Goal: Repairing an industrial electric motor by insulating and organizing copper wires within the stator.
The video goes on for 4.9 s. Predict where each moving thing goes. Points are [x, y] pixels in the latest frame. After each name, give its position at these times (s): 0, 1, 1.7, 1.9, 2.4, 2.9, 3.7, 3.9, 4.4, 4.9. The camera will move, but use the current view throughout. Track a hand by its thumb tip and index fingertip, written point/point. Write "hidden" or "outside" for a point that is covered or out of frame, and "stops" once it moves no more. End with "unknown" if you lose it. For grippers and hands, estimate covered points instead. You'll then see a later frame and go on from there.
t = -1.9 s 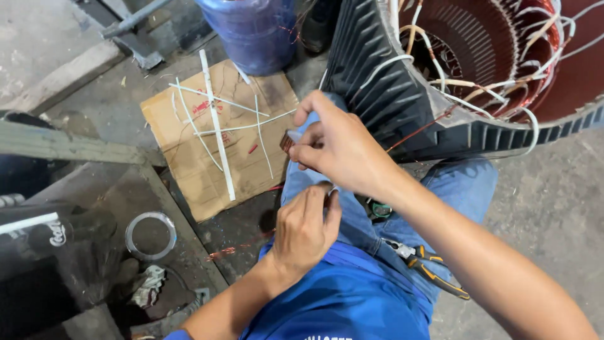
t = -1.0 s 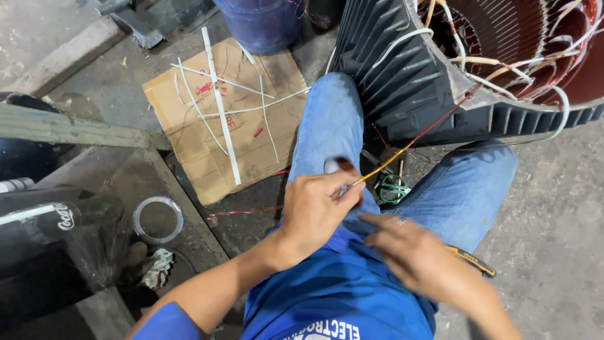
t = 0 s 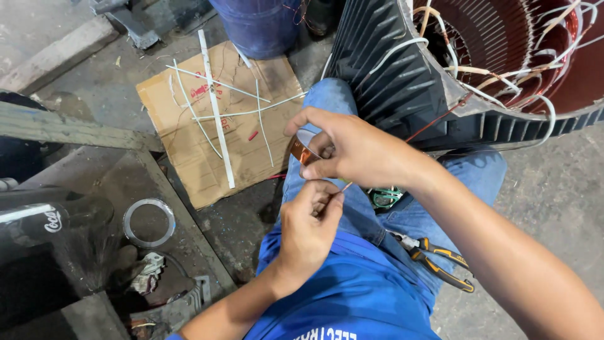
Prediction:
roll of amber insulating tape: [310, 148] [348, 216] [321, 172] [292, 146] [350, 241] [321, 158] [324, 225] [334, 245] [308, 152] [299, 176]
twisted copper lead wire, partly taped: [348, 185] [379, 168] [360, 180] [338, 188] [374, 175] [357, 171] [365, 177] [367, 173] [352, 172] [346, 180]
left hand: [340, 198]/[340, 196] [358, 190]/[357, 197] [348, 187]/[347, 178] [335, 201]/[325, 189] [357, 202]/[359, 203] [342, 171]/[343, 169] [330, 210]/[341, 196] [353, 195]/[356, 208] [336, 179]/[339, 167] [333, 179]/[336, 177]
right hand: [307, 177]/[290, 140] [349, 280]/[336, 264] [301, 170]/[287, 146] [294, 165]/[283, 124] [351, 291]/[358, 293] [319, 140]/[315, 120] [305, 306]/[336, 284] [333, 305]/[354, 305] [373, 162]/[371, 138] [286, 163]/[277, 129]

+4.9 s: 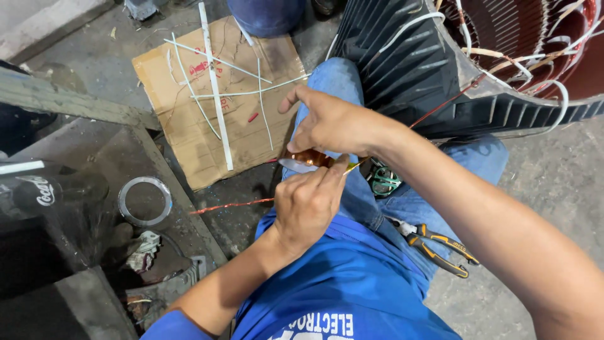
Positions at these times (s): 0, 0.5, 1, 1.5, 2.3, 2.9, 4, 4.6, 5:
roll of amber insulating tape: [305, 161] [308, 180] [338, 220] [318, 152] [324, 190] [345, 229] [309, 162] [339, 235] [340, 208]
twisted copper lead wire, partly taped: [355, 166] [372, 154] [372, 157] [360, 165] [376, 161] [377, 161] [352, 166] [373, 164] [372, 157]
left hand: [342, 165]/[345, 162] [330, 207]/[331, 175] [354, 180]/[355, 183] [339, 166]/[349, 160] [341, 235]/[335, 200] [352, 189]/[354, 191] [332, 177]/[332, 154] [338, 181]/[344, 196] [342, 179]/[343, 172]
right hand: [293, 146]/[283, 112] [317, 233]/[334, 210] [355, 272]/[345, 260] [308, 147]/[309, 139] [301, 244]/[312, 243] [352, 281]/[355, 280] [281, 167]/[261, 136] [336, 294]/[357, 296] [361, 263]/[348, 252]

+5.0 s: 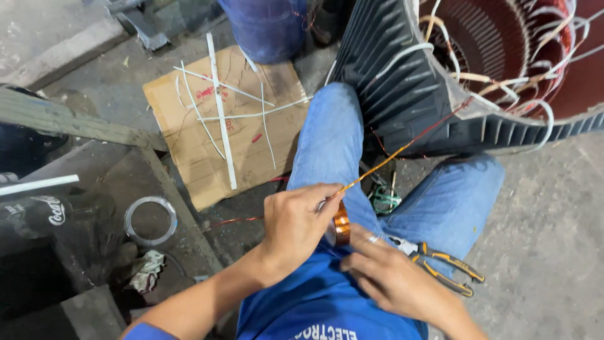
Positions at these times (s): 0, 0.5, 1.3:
roll of amber insulating tape: [338, 225] [310, 184] [320, 247]
twisted copper lead wire, partly taped: [366, 175] [347, 190] [363, 175]
left hand: [339, 197]/[339, 190] [327, 191]/[332, 189] [332, 192]/[339, 207]
right hand: [359, 279]/[347, 269] [286, 175]/[283, 160] [321, 305]/[327, 303]

